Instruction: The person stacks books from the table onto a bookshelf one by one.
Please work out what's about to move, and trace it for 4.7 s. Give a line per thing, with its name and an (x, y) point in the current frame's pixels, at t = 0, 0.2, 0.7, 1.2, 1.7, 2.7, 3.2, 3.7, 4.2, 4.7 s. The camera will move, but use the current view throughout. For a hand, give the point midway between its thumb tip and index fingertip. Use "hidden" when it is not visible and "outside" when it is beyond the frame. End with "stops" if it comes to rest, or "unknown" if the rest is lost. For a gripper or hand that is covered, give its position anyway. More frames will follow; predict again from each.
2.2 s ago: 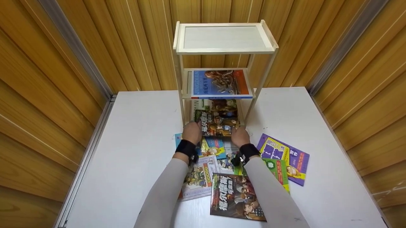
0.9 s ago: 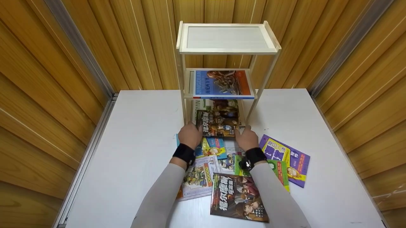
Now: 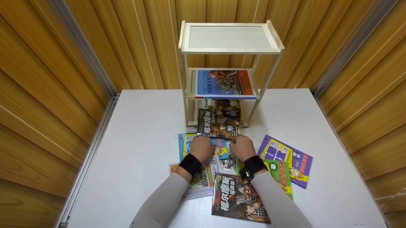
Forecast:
dark brown and green detective book: (219, 124) (219, 124) (219, 118) (220, 112) stops
left hand: (214, 150) (214, 149) (214, 140) (215, 131) (215, 130) (211, 146) (206, 156) (187, 166) (180, 178) (179, 186)
right hand: (236, 147) (234, 146) (234, 138) (235, 133) (235, 131) (239, 148) (239, 156) (233, 161) (226, 166) (219, 175)

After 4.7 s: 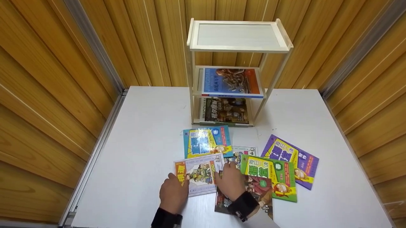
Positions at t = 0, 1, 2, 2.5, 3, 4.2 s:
dark red detective book with green sticker: (249, 189) (249, 189) (244, 193) (244, 194) (244, 190) (228, 157)
left hand: (183, 181) (191, 185) (223, 193) (222, 192) (222, 191) (211, 163)
right hand: (223, 172) (232, 177) (272, 195) (272, 201) (271, 197) (255, 161)

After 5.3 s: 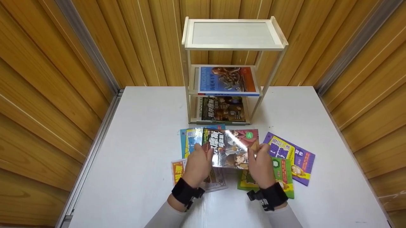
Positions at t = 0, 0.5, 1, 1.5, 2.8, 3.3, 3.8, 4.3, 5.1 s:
dark red detective book with green sticker: (230, 148) (232, 117) (230, 93) (229, 89) (230, 90) (229, 90) (229, 90) (229, 84) (229, 80)
left hand: (210, 151) (211, 122) (210, 94) (210, 90) (206, 96) (211, 112) (220, 111) (220, 104) (221, 98)
right hand: (257, 149) (260, 119) (259, 93) (256, 89) (268, 97) (256, 113) (246, 114) (246, 104) (247, 102)

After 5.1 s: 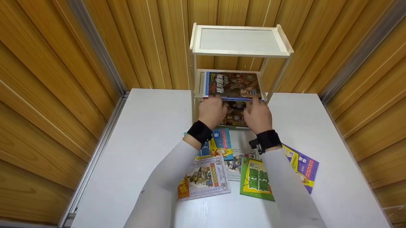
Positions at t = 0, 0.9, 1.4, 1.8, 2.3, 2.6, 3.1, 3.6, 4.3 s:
left hand: (225, 103) (216, 148) (209, 163) (203, 167) (184, 174) (184, 180) (186, 180) (184, 181) (183, 178)
right hand: (252, 107) (246, 151) (240, 165) (236, 166) (232, 169) (230, 171) (226, 172) (225, 173) (225, 170)

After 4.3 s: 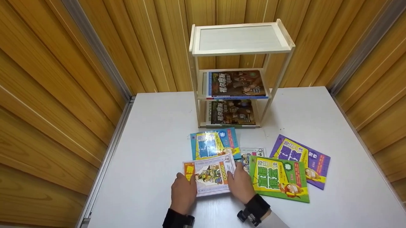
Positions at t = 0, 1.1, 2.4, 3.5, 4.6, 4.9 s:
lavender comic book with orange title: (210, 175) (211, 173) (228, 144) (232, 121) stops
left hand: (192, 179) (194, 177) (210, 144) (219, 123) (216, 124) (214, 129)
right hand: (234, 169) (236, 167) (252, 142) (256, 121) (256, 122) (258, 126)

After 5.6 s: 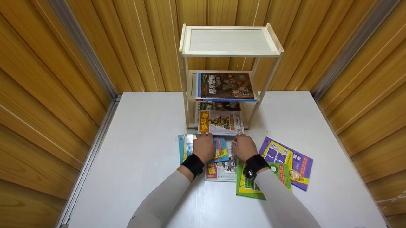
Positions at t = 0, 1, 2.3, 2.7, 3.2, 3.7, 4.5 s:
lavender comic book with orange title: (220, 122) (220, 113) stops
green and yellow workbook: (254, 181) (254, 181) (254, 181) (254, 181) (254, 181) (266, 182) (267, 182)
left hand: (215, 142) (214, 130) (226, 150) (229, 157) (235, 164) (241, 170) (247, 178)
right hand: (237, 144) (237, 134) (247, 150) (246, 157) (256, 159) (293, 176) (288, 190)

